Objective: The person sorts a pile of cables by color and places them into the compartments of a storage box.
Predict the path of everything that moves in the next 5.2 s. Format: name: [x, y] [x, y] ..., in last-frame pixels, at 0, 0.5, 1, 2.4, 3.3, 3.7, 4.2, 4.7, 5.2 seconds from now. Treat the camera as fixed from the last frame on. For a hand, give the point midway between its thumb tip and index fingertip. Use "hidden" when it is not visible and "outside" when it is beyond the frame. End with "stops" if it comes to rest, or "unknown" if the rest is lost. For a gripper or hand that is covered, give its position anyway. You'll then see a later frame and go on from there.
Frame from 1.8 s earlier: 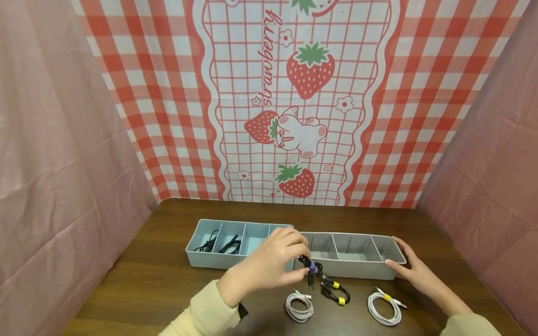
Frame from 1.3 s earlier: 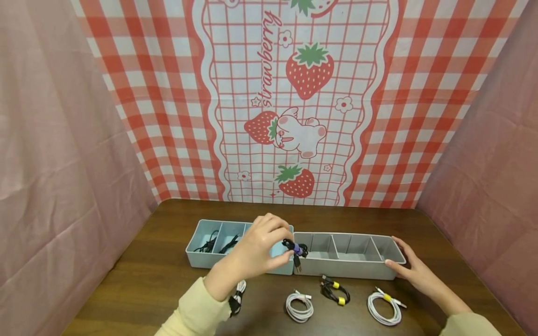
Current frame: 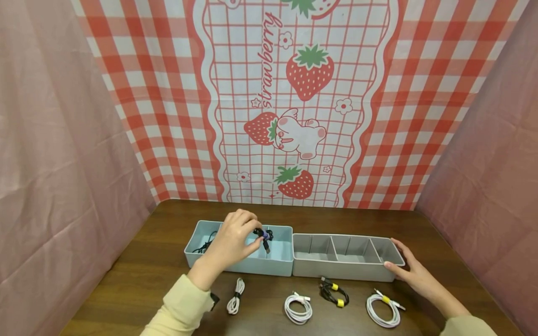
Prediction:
black cable with purple tie: [265, 236] [258, 237] [256, 239] [254, 240] [257, 244] stops
left hand: [267, 233] [261, 232] [259, 234] [259, 236] [256, 235] [258, 232] [262, 232] [270, 234] [278, 237]

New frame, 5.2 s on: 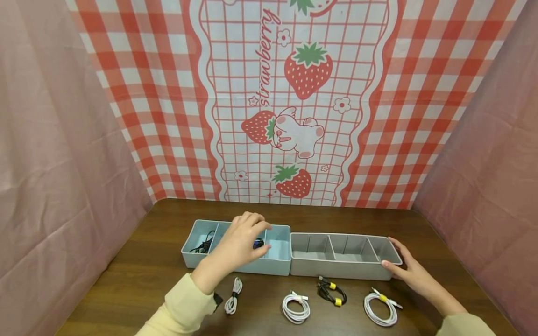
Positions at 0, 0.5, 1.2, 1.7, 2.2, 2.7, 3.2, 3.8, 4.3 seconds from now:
left hand: [276, 237] [287, 247] [307, 260] [320, 276] [326, 281] [332, 288] [333, 290] [331, 296] [329, 299]

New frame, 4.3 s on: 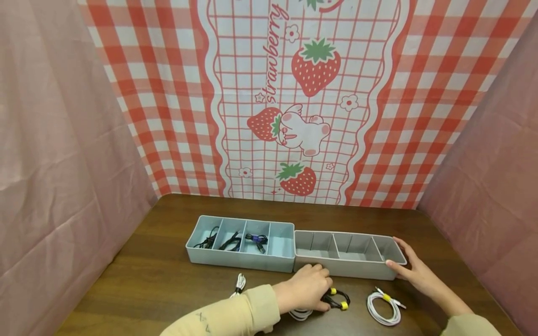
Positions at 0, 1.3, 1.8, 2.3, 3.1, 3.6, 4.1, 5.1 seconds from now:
black cable with two yellow ties: [337, 299] [329, 303] [325, 299] [321, 292] [315, 281] [309, 266] [299, 248] [281, 230]
left hand: [332, 297] [324, 302] [321, 298] [317, 290] [312, 279] [306, 263] [296, 248] [280, 230]

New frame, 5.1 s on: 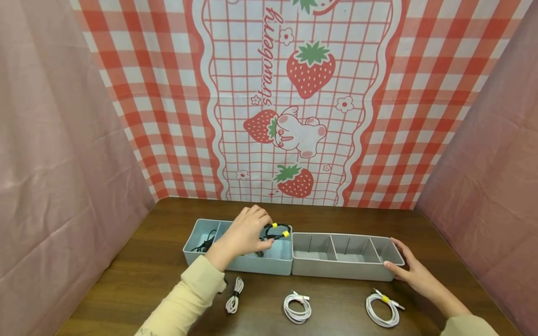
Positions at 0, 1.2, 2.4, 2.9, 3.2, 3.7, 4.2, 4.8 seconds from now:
black cable with two yellow ties: [277, 231] [274, 241] [281, 251] stops
left hand: [277, 232] [277, 240] [278, 240] [278, 236] [276, 234] [267, 229] [249, 224] [228, 224]

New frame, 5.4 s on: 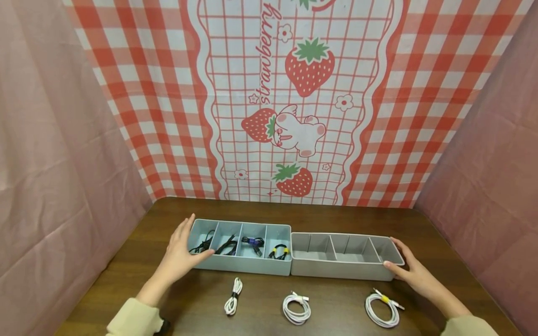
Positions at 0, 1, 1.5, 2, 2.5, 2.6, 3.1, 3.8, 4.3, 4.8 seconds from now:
left hand: [210, 231] [201, 237] stops
right hand: [391, 248] [391, 249] [395, 247] [402, 256] [397, 273] [396, 276] [392, 292] [391, 303] [394, 305] [392, 299]

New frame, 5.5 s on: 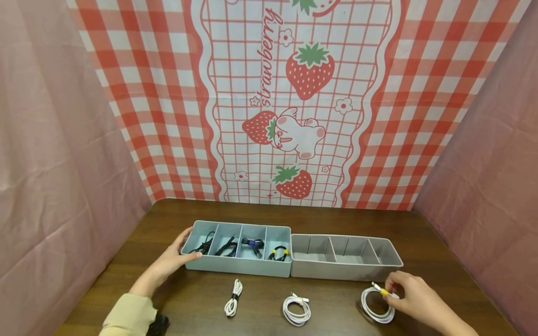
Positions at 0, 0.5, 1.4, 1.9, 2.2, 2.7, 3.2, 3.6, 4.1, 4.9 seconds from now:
coiled white cable with yellow tie: [378, 303] [377, 297] [376, 279] [374, 263] [371, 255] [361, 242] [352, 231] [342, 225] [331, 227] [318, 237]
right hand: [389, 292] [389, 288] [388, 269] [385, 255] [382, 247] [374, 233] [364, 223] [355, 218] [342, 221] [328, 230]

